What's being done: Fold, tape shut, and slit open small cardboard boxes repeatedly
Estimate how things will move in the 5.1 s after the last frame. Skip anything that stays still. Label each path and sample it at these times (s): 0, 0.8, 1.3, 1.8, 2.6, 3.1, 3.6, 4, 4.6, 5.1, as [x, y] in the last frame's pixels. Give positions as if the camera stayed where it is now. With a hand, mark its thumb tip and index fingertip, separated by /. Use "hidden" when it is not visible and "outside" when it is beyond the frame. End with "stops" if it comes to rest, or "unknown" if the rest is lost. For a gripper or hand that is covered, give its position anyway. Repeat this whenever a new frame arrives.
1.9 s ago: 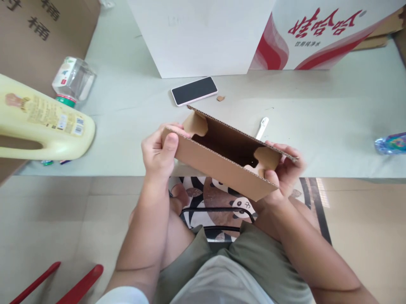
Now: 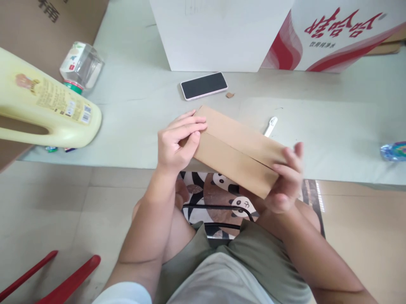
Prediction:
small brown cardboard box: [236, 152] [221, 128] [256, 128] [250, 123] [212, 141] [222, 130] [226, 131] [226, 130] [226, 127] [245, 138]
white utility knife: [270, 127] [270, 127] [270, 127] [270, 127] [270, 127] [270, 127] [274, 125] [276, 123] [306, 131] [369, 166]
left hand: [205, 132]/[211, 131] [167, 115]/[172, 111] [192, 120]/[204, 125] [219, 140]/[220, 155] [177, 112]/[177, 97] [178, 119]/[162, 94] [187, 132]/[180, 97] [184, 133]/[175, 100] [185, 127]/[188, 108] [204, 140]/[208, 117]
right hand: [286, 197]/[277, 166] [251, 176]/[274, 137] unknown

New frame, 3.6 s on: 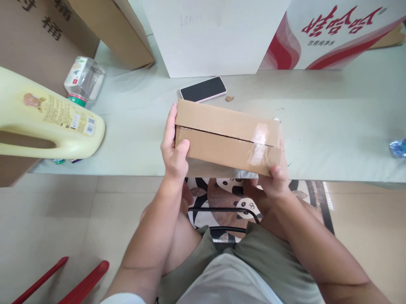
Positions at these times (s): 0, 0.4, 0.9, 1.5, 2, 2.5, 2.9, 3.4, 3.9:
small brown cardboard box: [227, 138] [227, 136] [227, 133] [246, 144] [246, 142] [246, 141] [246, 140] [227, 130] [232, 105]
white utility knife: [278, 128] [279, 126] [311, 134] [385, 178] [393, 175] [396, 173] [385, 154] [293, 147] [293, 147]
left hand: [188, 142]/[180, 106] [185, 142]/[175, 110] [186, 136]/[188, 116] [206, 148]/[208, 125] [207, 146]/[208, 123] [207, 144]/[209, 122] [204, 144]/[196, 118] [182, 127]/[182, 121] unknown
right hand: [271, 166]/[251, 132] [264, 144]/[261, 137] [299, 140]/[302, 133] [330, 167]/[336, 166] [337, 164]/[331, 164] [326, 155]/[326, 158] [339, 147]/[346, 149] [283, 148]/[288, 134] [241, 157]/[241, 143]

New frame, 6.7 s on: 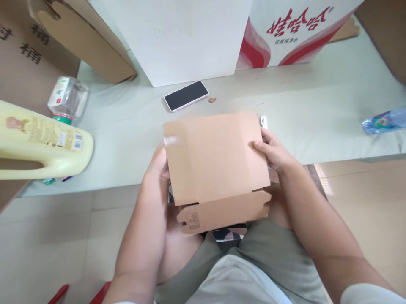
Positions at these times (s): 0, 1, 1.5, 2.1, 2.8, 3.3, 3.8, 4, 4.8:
small brown cardboard box: [218, 167] [309, 75] [345, 38] stops
small brown cardboard box: [89, 41] [89, 41] [89, 41] [89, 41] [89, 41] [80, 25] [180, 123] [202, 139] [212, 135]

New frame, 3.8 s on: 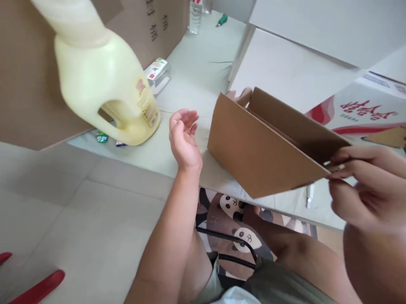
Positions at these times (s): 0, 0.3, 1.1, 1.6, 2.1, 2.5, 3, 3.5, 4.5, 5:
small brown cardboard box: [270, 144] [281, 164] [284, 163] [280, 164] [283, 169] [277, 173] [272, 172] [273, 173] [261, 166] [247, 156]
left hand: [178, 118]/[186, 113] [238, 126]/[248, 122] [281, 131]/[281, 122] [274, 127]/[271, 130] [279, 129]/[260, 141] [278, 133]/[269, 124] [266, 134]/[270, 132] [263, 136]/[269, 134] [261, 134]/[256, 131] [255, 130]/[240, 127]
right hand: [335, 180]/[329, 183] [339, 199]/[344, 200] [327, 183]/[346, 172] [339, 174]/[325, 175] [342, 183]/[325, 172] [337, 191]/[319, 184] [320, 196]/[310, 186] [327, 198]/[310, 186] [325, 187]/[317, 170] [301, 190]/[298, 168]

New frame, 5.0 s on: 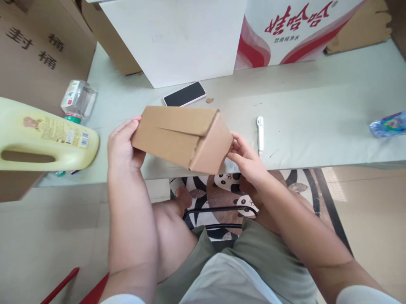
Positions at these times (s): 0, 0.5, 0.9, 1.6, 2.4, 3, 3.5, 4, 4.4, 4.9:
small brown cardboard box: [183, 139] [197, 113] [220, 115] [225, 126] [214, 131] stops
white utility knife: [260, 134] [260, 134] hidden hidden [261, 135] [306, 129] [295, 182] [274, 190] [269, 188] [276, 191]
right hand: [227, 154]/[223, 133] [229, 159]/[235, 120] [260, 155]/[260, 116] [252, 151]/[241, 129] [257, 133]/[256, 127] [293, 131]/[296, 118] [267, 178]/[271, 175] [259, 187]/[247, 186] [250, 178]/[242, 185] [261, 184]/[249, 189]

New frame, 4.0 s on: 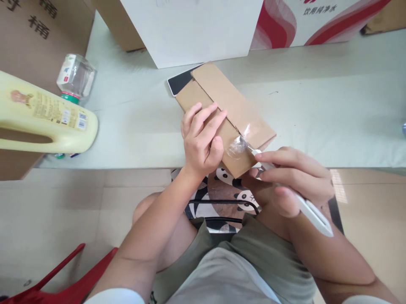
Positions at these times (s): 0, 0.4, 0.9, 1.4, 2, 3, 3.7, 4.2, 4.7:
small brown cardboard box: [225, 118] [226, 118] [225, 118] [226, 118] [225, 117] [225, 117] [217, 115] [202, 109] [211, 110]
white utility knife: [292, 191] [286, 189] [295, 193] [287, 184] [297, 181] [312, 170] [270, 128] [263, 119] hidden
left hand: [219, 139]/[226, 113] [221, 140]/[227, 113] [220, 140]/[227, 113] [221, 139]/[226, 113] [219, 138]/[226, 113] [218, 139]/[221, 122] [204, 143]/[208, 123] [165, 134]/[181, 114] [165, 117]/[170, 115]
right hand: [276, 187]/[260, 184] [264, 176]/[253, 183] [279, 184]/[262, 188] [268, 170]/[256, 176] [277, 163]/[261, 172] [318, 156]/[286, 161] [254, 135]/[263, 118] [241, 145]/[243, 128] [236, 148]/[239, 134]

